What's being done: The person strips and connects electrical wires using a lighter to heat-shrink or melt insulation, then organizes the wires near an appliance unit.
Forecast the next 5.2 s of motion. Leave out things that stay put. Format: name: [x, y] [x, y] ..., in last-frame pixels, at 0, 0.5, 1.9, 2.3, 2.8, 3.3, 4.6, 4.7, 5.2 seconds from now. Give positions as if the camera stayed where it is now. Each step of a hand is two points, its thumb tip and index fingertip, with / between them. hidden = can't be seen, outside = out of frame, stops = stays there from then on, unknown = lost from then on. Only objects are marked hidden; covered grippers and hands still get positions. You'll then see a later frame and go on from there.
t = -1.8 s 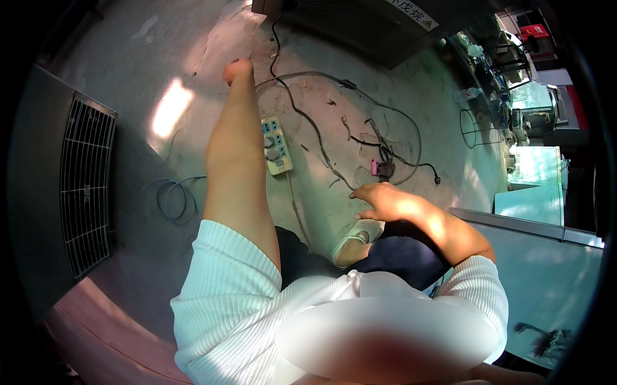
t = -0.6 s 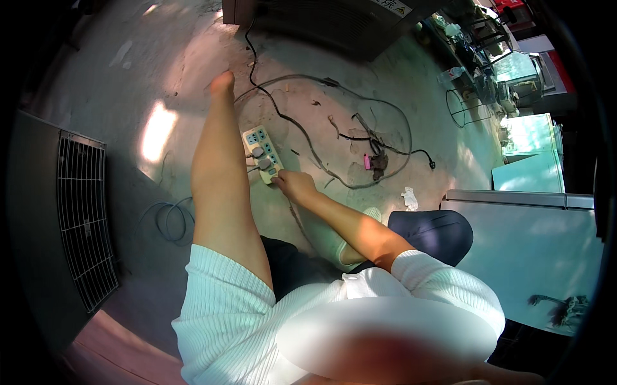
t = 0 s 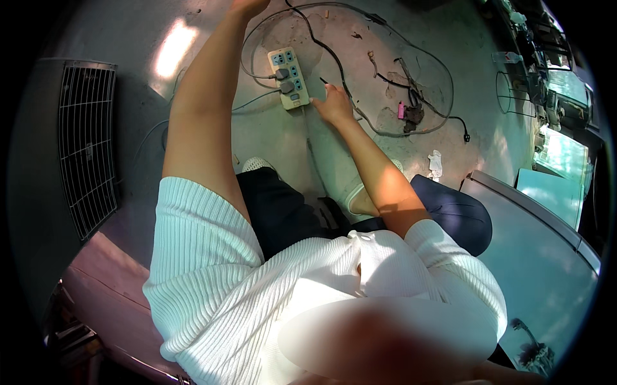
left hand: [254, 1]/[252, 1] [283, 67]/[263, 61] [202, 146]/[194, 139] [222, 120]/[236, 129] [224, 142]/[228, 131] [241, 165]/[252, 159] [230, 174]/[240, 165] [231, 171]/[240, 162] [269, 83]/[285, 70]
right hand: [307, 100]/[322, 88] [287, 89]/[305, 80] [371, 106]/[361, 82] [377, 104]/[366, 81] outside unknown

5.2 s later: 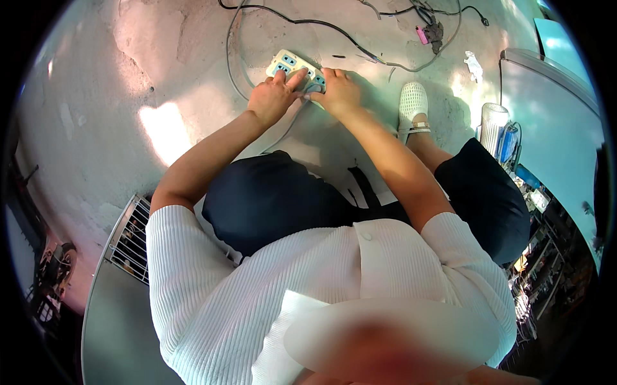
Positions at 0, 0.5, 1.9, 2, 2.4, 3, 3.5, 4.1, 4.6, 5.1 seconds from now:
cream power strip: [301, 76] [294, 70] [291, 65] [290, 67] [305, 80] [314, 81] [322, 78] [295, 71] stops
spliced black and grey power cable: [366, 54] [366, 54] [366, 54] [366, 54] [366, 54] [366, 54] [370, 54] [375, 34] [397, 2] [409, 11]
grey power plug: [298, 84] [304, 78] [303, 78] [301, 81] [252, 100] hidden hidden [222, 120] stops
left hand: [295, 95]/[300, 73] [304, 86]/[295, 75] [303, 79]/[291, 70] [304, 80]/[291, 71] [256, 102]/[244, 91] [294, 113]/[288, 100] [328, 80]/[318, 70] [350, 35]/[352, 29] [383, 14]/[375, 17] [397, 18]/[388, 18]
right hand: [310, 97]/[326, 73] [306, 96]/[319, 77] [308, 85]/[314, 73] [307, 89]/[312, 77] [306, 87]/[322, 72] outside [412, 55]/[412, 50] [417, 43]/[420, 39] outside [432, 7]/[430, 1]

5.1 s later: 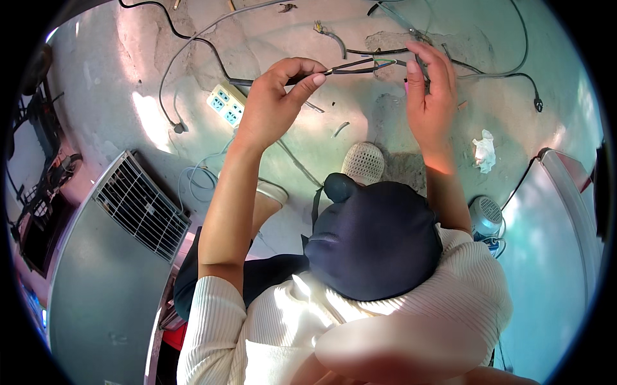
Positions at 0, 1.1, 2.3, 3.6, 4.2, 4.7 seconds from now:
spliced black and grey power cable: [355, 66] [356, 93] [362, 91] [361, 84] [353, 91] [351, 86]
left hand: [322, 78]/[318, 73] [330, 97]/[325, 83] [346, 107]/[340, 94] [347, 85]/[342, 81] [340, 101]/[342, 86] [331, 93]/[333, 80]
right hand: [406, 64]/[409, 51] [386, 98]/[388, 90] [376, 93]/[380, 79] [375, 87]/[374, 73] [364, 93]/[366, 82] [367, 93]/[370, 81]

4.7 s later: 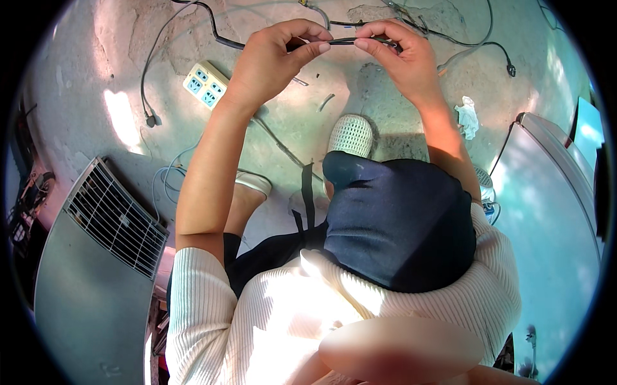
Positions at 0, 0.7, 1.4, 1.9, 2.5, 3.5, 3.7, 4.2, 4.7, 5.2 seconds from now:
spliced black and grey power cable: [342, 41] [355, 39] [339, 41] [343, 28] [333, 45] [335, 29] [339, 22] [340, 14] outside outside
pink lighter: [397, 57] [397, 57] [397, 57] [397, 57] [397, 57] [396, 57] [396, 57] [399, 58] [393, 48] [369, 37]
left hand: [323, 47]/[323, 38] [333, 50]/[332, 47] [326, 55]/[323, 51] [333, 42]/[328, 37] [322, 51]/[318, 51] [320, 40]/[322, 35] [321, 35]/[323, 31] [320, 28]/[320, 25] [326, 16]/[326, 12] [327, 17]/[324, 10]
right hand: [360, 45]/[362, 35] [361, 39]/[364, 26] [424, 9]/[412, 8] [362, 24]/[353, 31] [346, 39]/[343, 44] [356, 45]/[361, 45] [386, 60]/[401, 55] [393, 61]/[389, 54] [384, 36]/[369, 50] [364, 18]/[358, 47]

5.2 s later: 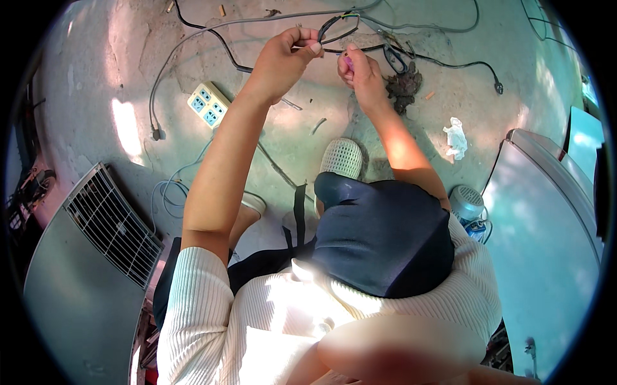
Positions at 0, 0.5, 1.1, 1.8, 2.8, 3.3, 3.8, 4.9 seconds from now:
pink lighter: [349, 64] [346, 60] [345, 60] [338, 57] [333, 56] [333, 57] [342, 55] [344, 57]
right hand: [352, 45]/[347, 73] [353, 44]/[342, 70] [349, 48]/[340, 70] [343, 44]/[333, 67] [339, 45]/[330, 65] [339, 44]/[330, 65] [349, 42]/[335, 59] [351, 42]/[337, 61]

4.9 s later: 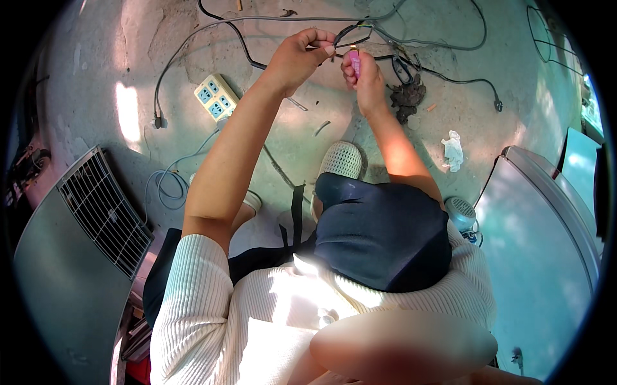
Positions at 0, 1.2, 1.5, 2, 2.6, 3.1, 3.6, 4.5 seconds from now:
spliced black and grey power cable: [349, 35] [349, 35] [349, 36] [347, 41] [346, 43] [346, 42] [345, 45] [344, 55]
pink lighter: [356, 63] [364, 60] [366, 58] [366, 62] [351, 67] [338, 63] [392, 66] [378, 68]
left hand: [332, 49]/[334, 41] [331, 50]/[333, 42] [330, 49]/[333, 42] [330, 55]/[330, 46] [328, 56]/[327, 46] [325, 54]/[327, 46] [325, 58]/[328, 46] [326, 63]/[325, 55]
right hand: [363, 49]/[347, 66] [373, 47]/[354, 59] [376, 46]/[357, 58] [373, 52]/[355, 63] [357, 59]/[342, 69] [349, 58]/[335, 66] [392, 55]/[378, 55] [358, 62]/[356, 58]

